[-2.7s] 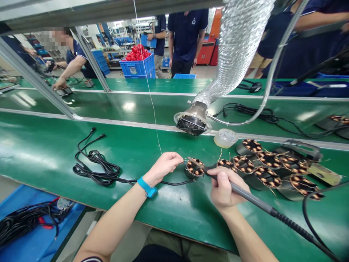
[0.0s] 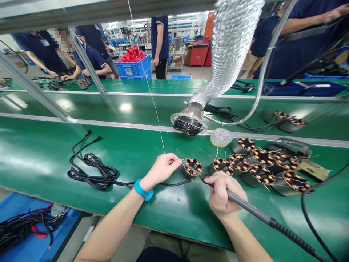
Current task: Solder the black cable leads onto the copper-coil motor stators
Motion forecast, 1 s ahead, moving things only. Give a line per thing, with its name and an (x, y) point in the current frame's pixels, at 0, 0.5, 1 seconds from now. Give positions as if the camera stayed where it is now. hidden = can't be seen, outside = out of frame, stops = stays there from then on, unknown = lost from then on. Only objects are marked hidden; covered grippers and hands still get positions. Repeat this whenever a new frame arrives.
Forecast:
gray soldering iron: (238, 199) (230, 196) hidden

